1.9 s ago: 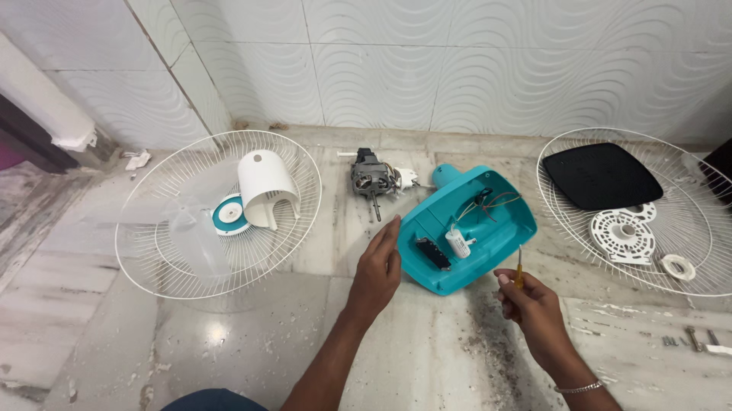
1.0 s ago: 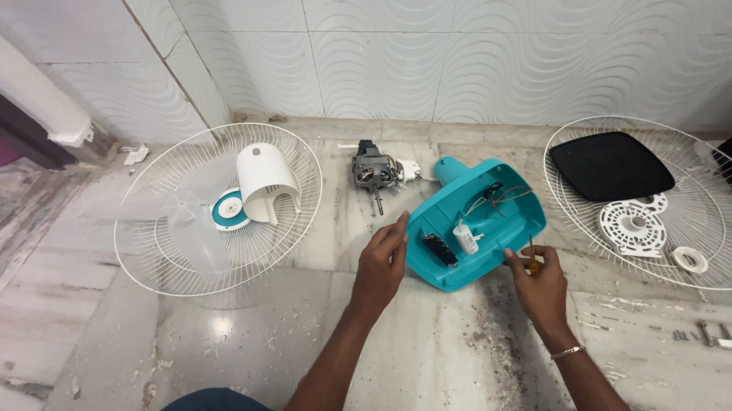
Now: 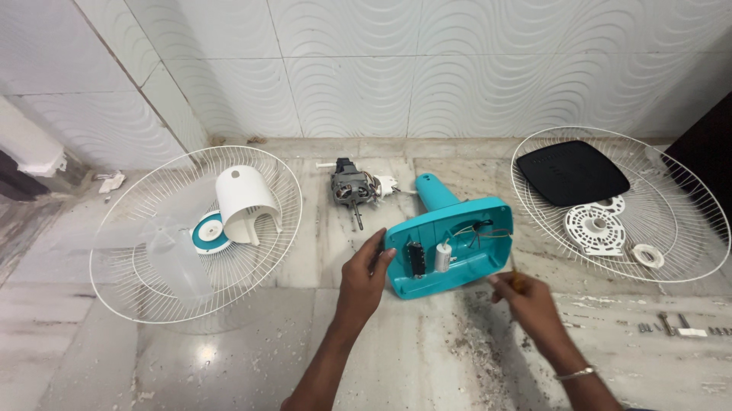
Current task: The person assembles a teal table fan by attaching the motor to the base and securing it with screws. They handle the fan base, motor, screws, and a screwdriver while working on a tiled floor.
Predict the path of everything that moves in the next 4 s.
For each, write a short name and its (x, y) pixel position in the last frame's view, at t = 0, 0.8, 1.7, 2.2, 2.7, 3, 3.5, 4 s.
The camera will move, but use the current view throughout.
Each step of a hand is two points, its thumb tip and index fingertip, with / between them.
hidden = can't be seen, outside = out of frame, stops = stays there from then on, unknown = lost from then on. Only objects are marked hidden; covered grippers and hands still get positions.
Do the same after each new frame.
teal fan base: (447, 243) (453, 248) (455, 244) (465, 241) (471, 228) (472, 224) (490, 219) (486, 231)
yellow-handled screwdriver: (516, 280) (535, 288) (541, 303) (545, 315) stops
left hand: (392, 252)/(383, 232) (376, 283)/(350, 236) (408, 267)/(396, 242) (431, 268)/(418, 235) (418, 283)/(408, 230) (366, 253)/(350, 233) (332, 242)/(344, 237) (342, 244)/(356, 235)
right hand: (493, 283)/(491, 285) (534, 301)/(545, 291) (506, 303)/(515, 277) (449, 272)/(484, 214) (428, 240)/(492, 186) (444, 233)/(507, 180) (487, 206)/(528, 177) (472, 245)/(516, 212)

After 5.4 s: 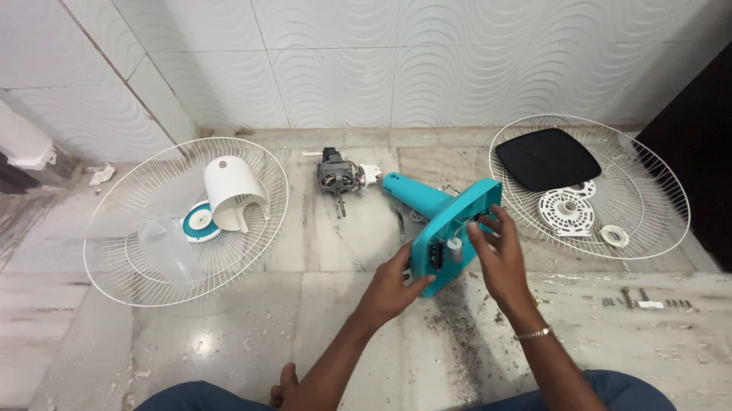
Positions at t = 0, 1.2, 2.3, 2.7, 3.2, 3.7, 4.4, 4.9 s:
teal fan base: (446, 226) (470, 224) (469, 229) (477, 233) (455, 240) (431, 236) (404, 242) (404, 242)
fan motor with white bracket: (341, 175) (341, 175) (332, 174) (321, 177) (321, 161) (301, 160) (294, 156) (296, 153)
bundled white power cord: (419, 216) (419, 216) (419, 216) (419, 216) (419, 216) (419, 216) (419, 216) (429, 192)
left hand: (432, 279)/(421, 239) (379, 245)/(362, 230) (324, 183)/(330, 203) (317, 176)/(319, 206) (314, 160)/(327, 198) (296, 164)/(311, 205) (291, 162)/(303, 207) (292, 163)/(304, 205)
right hand: (471, 227)/(494, 204) (498, 208)/(493, 192) (502, 235)/(507, 205) (515, 248)/(520, 214) (505, 254)/(492, 221) (471, 255)/(477, 240) (454, 249)/(457, 234) (444, 222)/(435, 202)

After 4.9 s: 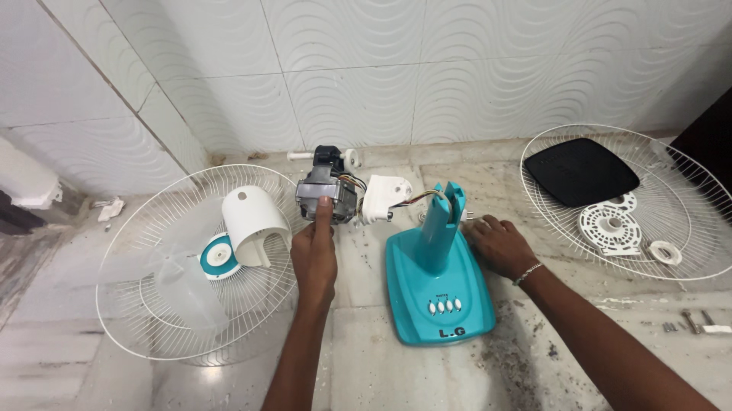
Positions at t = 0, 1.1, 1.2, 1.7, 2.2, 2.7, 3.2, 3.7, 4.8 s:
teal fan base: (438, 274) (434, 275) (436, 275) (430, 270) (429, 264) (424, 265) (420, 254) stops
fan motor with white bracket: (328, 192) (334, 209) (334, 208) (331, 212) (327, 212) (330, 211) (321, 193) (309, 176) (336, 142)
bundled white power cord: (470, 224) (568, 314) stops
left hand: (323, 201)/(335, 244) (327, 213)/(336, 257) (327, 215)/(336, 259) (323, 215)/(333, 260) (321, 217)/(331, 262) (325, 215)/(333, 261) (326, 205)/(333, 248) (322, 187)/(330, 235) (357, 158)/(354, 209)
right hand: (478, 249)/(467, 228) (469, 338)/(482, 268) (469, 345)/(484, 267) (473, 328)/(481, 261) (473, 307)/(495, 301) (456, 320)/(477, 259) (429, 322)/(441, 263) (506, 303)/(520, 267) (406, 210)/(438, 153)

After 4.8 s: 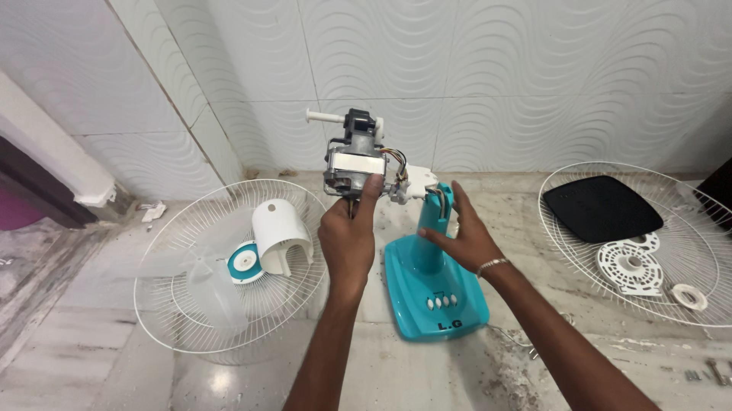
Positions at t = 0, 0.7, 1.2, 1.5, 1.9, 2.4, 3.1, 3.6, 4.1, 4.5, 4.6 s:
teal fan base: (433, 277) (469, 265) (493, 267) (492, 264) (511, 259) (522, 258) (519, 260) (519, 263) (523, 264) stops
fan motor with white bracket: (358, 166) (342, 177) (340, 192) (339, 198) (344, 204) (344, 225) (357, 257) (362, 270) stops
left hand: (376, 181)/(371, 228) (358, 192)/(355, 239) (352, 208)/(349, 253) (351, 212)/(347, 257) (356, 219)/(350, 260) (355, 234)/(355, 275) (365, 259)/(370, 296) (369, 272)/(376, 303) stops
right hand: (421, 233)/(456, 181) (431, 225)/(444, 176) (431, 237)/(432, 189) (427, 241)/(426, 190) (436, 250)/(422, 200) (440, 253)/(419, 213) (439, 266)/(425, 237) (438, 279)/(424, 249) stops

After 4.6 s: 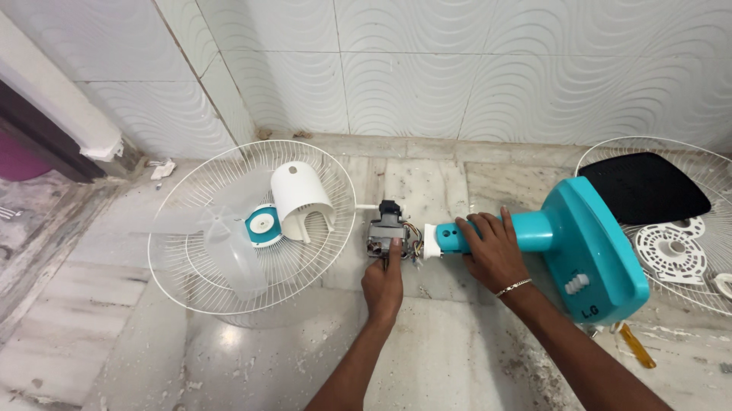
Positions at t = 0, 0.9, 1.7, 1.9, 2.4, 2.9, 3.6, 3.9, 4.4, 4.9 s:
fan motor with white bracket: (389, 234) (393, 240) (389, 236) (388, 234) (388, 241) (389, 241) (383, 248) stops
left hand: (397, 242)/(399, 275) (408, 252)/(391, 278) (442, 274)/(437, 224) (434, 268)/(435, 230) (439, 267)/(432, 232) (445, 269)/(436, 230) (449, 264)/(433, 228) (449, 275)/(431, 233) stops
right hand: (468, 253)/(458, 219) (472, 253)/(460, 221) (472, 259)/(459, 225) (472, 260)/(459, 226) (470, 257)/(457, 225) (458, 258)/(463, 218) (487, 264)/(493, 220) (464, 268)/(453, 214) (467, 265)/(457, 225) (470, 263)/(456, 222)

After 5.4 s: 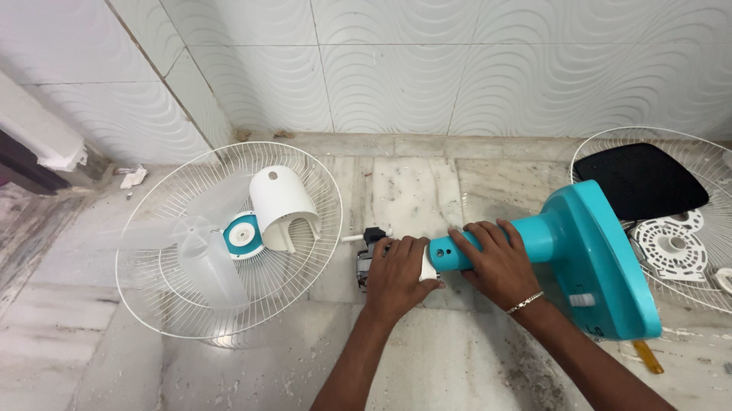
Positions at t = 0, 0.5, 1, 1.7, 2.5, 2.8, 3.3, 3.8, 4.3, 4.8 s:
fan motor with white bracket: (375, 260) (375, 260) (376, 259) (376, 261) (376, 261) (375, 261) (376, 264) (378, 264) (385, 274) (380, 268)
left hand: (441, 291)/(426, 244) (441, 286)/(428, 237) (442, 287)/(432, 236) (442, 287)/(436, 237) (442, 287)/(437, 237) (441, 284)/(436, 237) (444, 283)/(436, 236) (448, 288)/(435, 234) (457, 279)/(426, 238) (422, 269)/(414, 248)
right hand: (467, 273)/(451, 230) (462, 271)/(450, 228) (461, 269)/(450, 227) (463, 272)/(449, 227) (462, 271)/(451, 226) (456, 274)/(455, 228) (488, 335)/(500, 283) (551, 331)/(572, 284) (630, 296)/(651, 276) outside

